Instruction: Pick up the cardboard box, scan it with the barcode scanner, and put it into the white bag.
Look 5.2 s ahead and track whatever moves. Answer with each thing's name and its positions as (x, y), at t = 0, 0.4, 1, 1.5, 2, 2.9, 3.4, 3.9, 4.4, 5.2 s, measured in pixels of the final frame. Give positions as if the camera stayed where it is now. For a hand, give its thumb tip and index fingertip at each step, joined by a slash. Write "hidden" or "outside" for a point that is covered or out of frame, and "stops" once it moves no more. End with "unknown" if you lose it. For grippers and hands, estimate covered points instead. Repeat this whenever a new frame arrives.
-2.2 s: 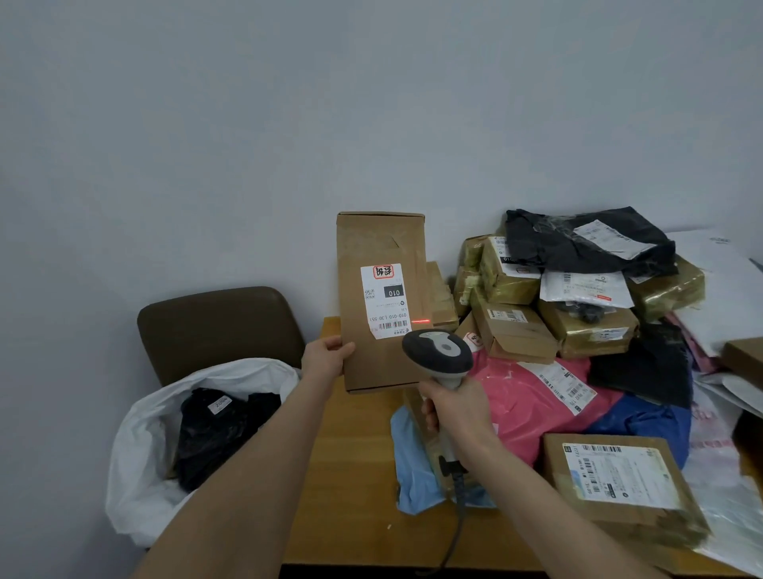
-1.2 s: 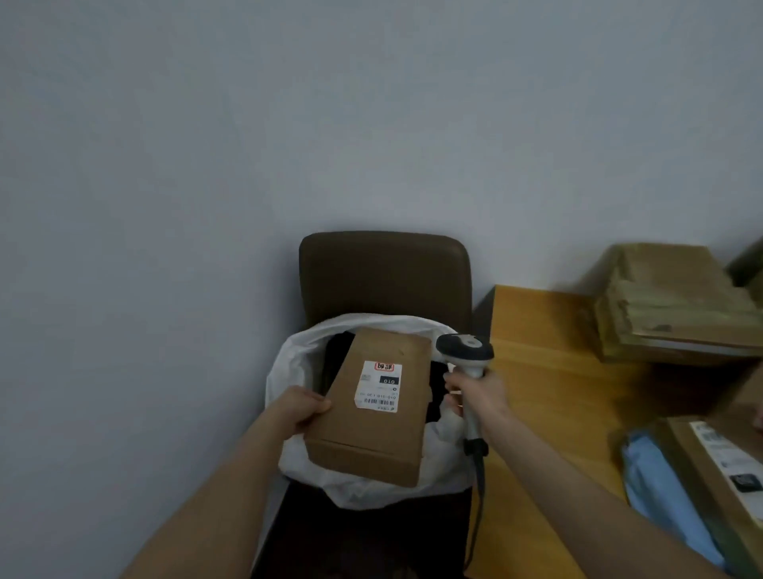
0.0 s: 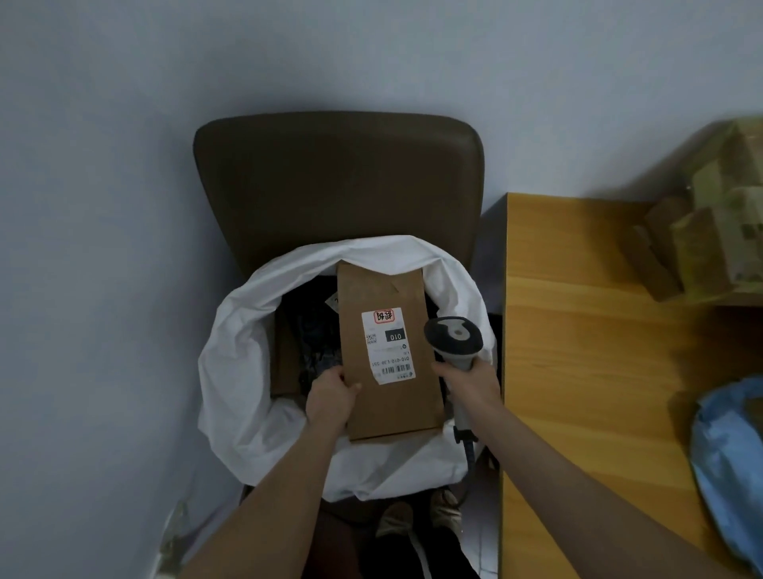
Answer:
barcode scanner: (457, 356) (469, 378) outside outside outside outside outside outside outside outside
flat brown cardboard box: (387, 351) (377, 355) (369, 342) stops
narrow yellow-taped cardboard box: (727, 245) (727, 245) (727, 245) (727, 245) (735, 241) (729, 225) outside outside outside outside
left hand: (358, 381)/(351, 374) (364, 362)/(351, 335) (583, 392)/(593, 335) outside outside outside outside outside outside outside/(759, 319)
right hand: (432, 364)/(440, 363) (442, 377)/(440, 390) outside/(762, 568) outside outside outside outside outside outside outside

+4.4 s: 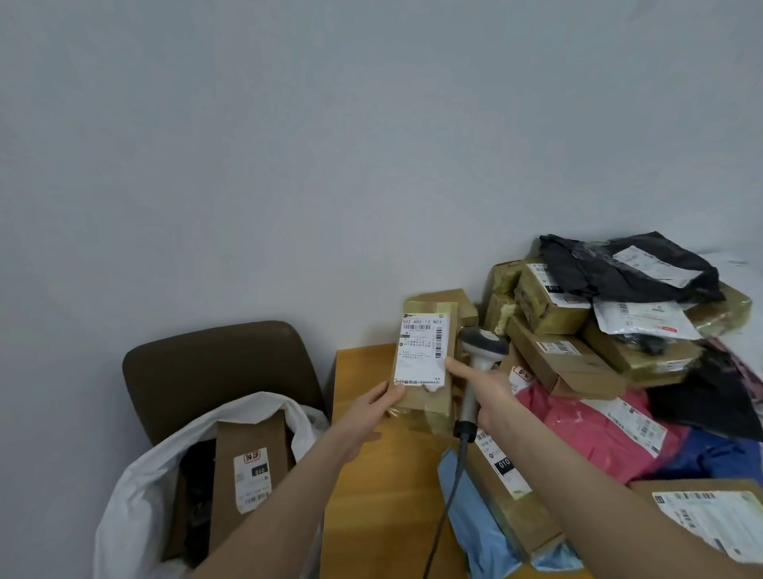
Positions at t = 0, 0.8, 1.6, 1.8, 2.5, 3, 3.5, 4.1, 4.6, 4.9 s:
barcode scanner: (480, 362) (487, 392) (454, 418) (454, 419) (329, 431) (200, 476) (234, 463) (240, 461) (301, 457) (426, 502)
narrow yellow-taped cardboard box: (424, 362) (409, 381) (394, 400) (391, 402) (279, 447) (181, 495) (169, 491) (173, 491) stops
left hand: (404, 382)/(400, 380) (399, 398)/(379, 388) (388, 416)/(364, 406) (386, 419)/(364, 408) (260, 467)/(253, 473) (147, 496)/(150, 509) (176, 489)/(129, 487) (188, 476)/(173, 466) (257, 443)/(261, 419) (362, 466)/(358, 431)
right hand: (439, 364)/(455, 366) (458, 396)/(464, 410) (425, 424)/(431, 447) (427, 426)/(431, 448) (303, 443)/(310, 450) (173, 488)/(185, 485) (214, 473)/(223, 466) (221, 464)/(224, 470) (282, 461)/(280, 470) (400, 501)/(399, 516)

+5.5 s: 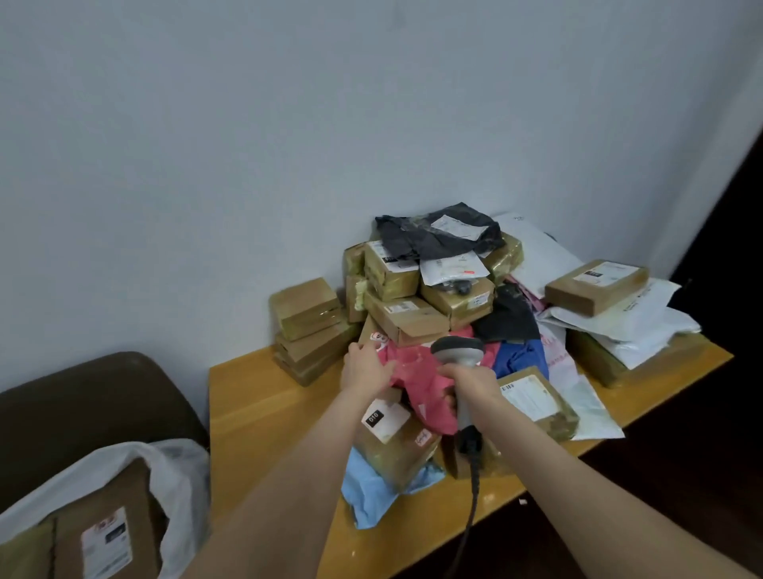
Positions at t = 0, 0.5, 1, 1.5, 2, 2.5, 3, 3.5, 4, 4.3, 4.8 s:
barcode scanner: (460, 369) (520, 333) (563, 371) (595, 338) (564, 316) (527, 324) (520, 330) (518, 350) (523, 365) (527, 362) (479, 351)
wide taped cardboard box with blue-marked label: (533, 406) (533, 406) (518, 404) (542, 364) (501, 333) (464, 328) (438, 340) (468, 349) (442, 356) (441, 355) (396, 358)
left hand: (392, 358)/(378, 343) (459, 331)/(458, 331) (485, 400)/(465, 415) (508, 343)/(486, 341) (461, 296)/(411, 302) (448, 312)/(420, 324) (419, 342)/(387, 331) (466, 362)/(422, 345) (437, 372)/(388, 356) (436, 372)/(389, 356) (389, 370)/(351, 369)
right hand: (437, 374)/(443, 384) (501, 344)/(508, 349) (545, 377)/(556, 379) (569, 341)/(584, 344) (540, 334)/(544, 325) (501, 337)/(507, 335) (497, 341)/(500, 346) (496, 361)/(495, 366) (504, 381)/(508, 395) (508, 380)/(517, 396) (458, 369)/(464, 376)

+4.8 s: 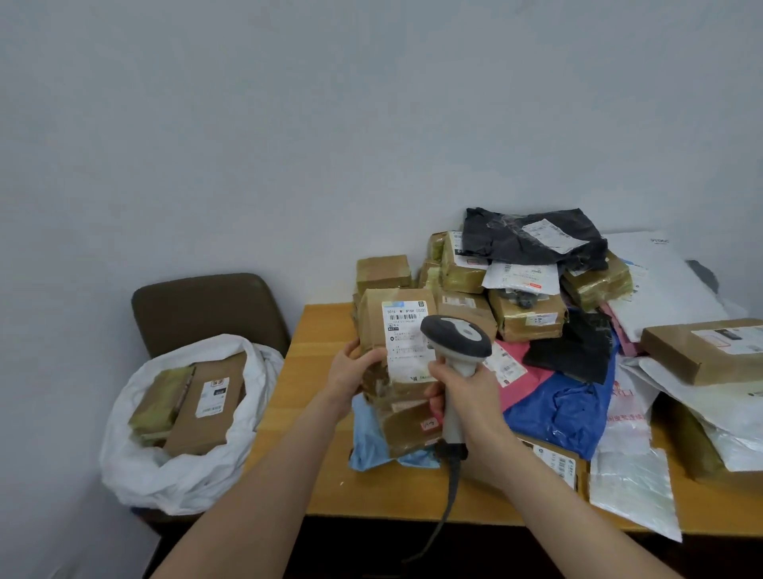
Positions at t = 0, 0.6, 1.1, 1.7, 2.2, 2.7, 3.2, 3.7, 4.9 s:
barcode scanner: (457, 359) (272, 367) (224, 365) (247, 364) (237, 362) (218, 350) (208, 367) (188, 366) (191, 414)
wide taped cardboard box with blue-marked label: (398, 343) (229, 384) (167, 397) (227, 386) (222, 381) (209, 376) (230, 382) (216, 373) (211, 378)
large white bag: (188, 423) (188, 423) (188, 423) (188, 423) (188, 423) (188, 423) (194, 418) (197, 409) (172, 406)
left hand: (388, 351)/(366, 340) (215, 385)/(196, 391) (167, 389)/(143, 397) (208, 384)/(202, 379) (215, 386)/(207, 379) (172, 357)/(170, 352) (180, 339)/(185, 341) (126, 388)/(100, 393) (178, 492)/(183, 464)
right hand: (430, 368)/(431, 377) (250, 383)/(253, 383) (209, 376)/(206, 381) (233, 372)/(232, 375) (224, 370)/(226, 372) (206, 360)/(209, 362) (199, 372)/(214, 368) (178, 375)/(191, 374) (187, 434)/(188, 429)

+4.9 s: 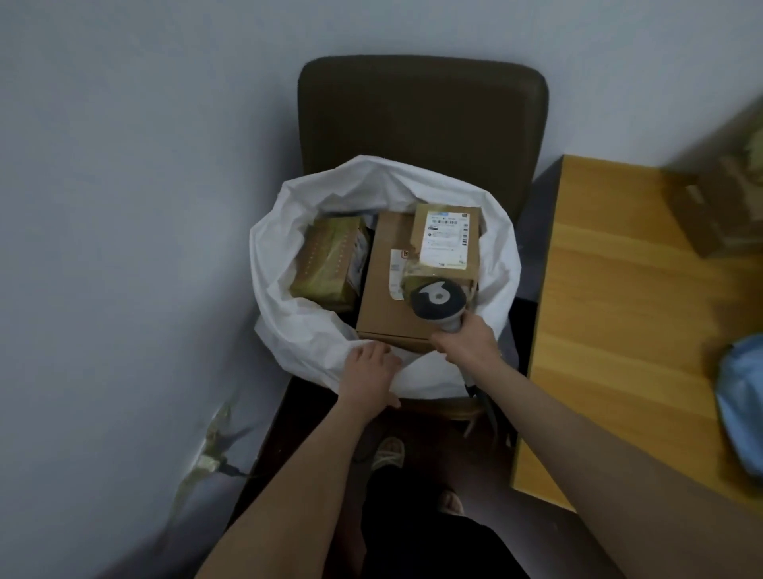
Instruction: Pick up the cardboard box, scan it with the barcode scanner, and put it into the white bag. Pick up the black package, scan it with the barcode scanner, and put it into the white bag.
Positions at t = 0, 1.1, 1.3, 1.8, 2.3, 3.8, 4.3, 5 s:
barcode scanner: (442, 312) (558, 254) (534, 256) (589, 203) (588, 214) outside hidden hidden
wide taped cardboard box with blue-marked label: (444, 248) (444, 248) (444, 248) (444, 248) (447, 237) (471, 247) stops
large white bag: (384, 277) (374, 301) (369, 290) (410, 267) (390, 263) (442, 206) stops
left hand: (398, 398)/(396, 359) (488, 222)/(480, 207) (474, 198)/(482, 170) (489, 83)/(490, 90) (438, 251)/(426, 240) outside outside outside
right hand: (436, 341)/(441, 336) (526, 265)/(542, 269) (506, 264)/(525, 261) (569, 221)/(581, 212) (564, 238)/(576, 229) outside unknown

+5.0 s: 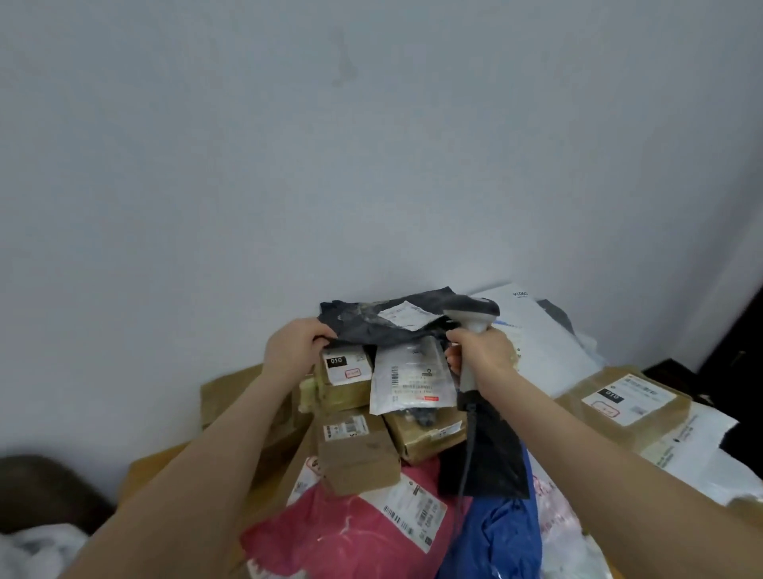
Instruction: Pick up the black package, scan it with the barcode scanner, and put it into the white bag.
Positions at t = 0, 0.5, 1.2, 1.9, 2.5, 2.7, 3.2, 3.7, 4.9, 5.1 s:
barcode scanner: (471, 330) (409, 357) (425, 348) (396, 385) (280, 477) (189, 574) outside outside outside outside
black plastic package: (393, 319) (345, 378) (338, 361) (291, 424) (178, 493) (131, 535) (85, 560) (82, 558) outside outside
left hand: (322, 337)/(335, 337) (314, 389)/(283, 367) (290, 365)/(287, 363) (250, 461)/(229, 480) (73, 576)/(76, 570) outside outside outside outside outside
right hand: (448, 339)/(450, 348) (388, 372)/(404, 372) (400, 360)/(411, 354) (371, 415)/(381, 396) (249, 513)/(266, 489) outside outside outside outside outside

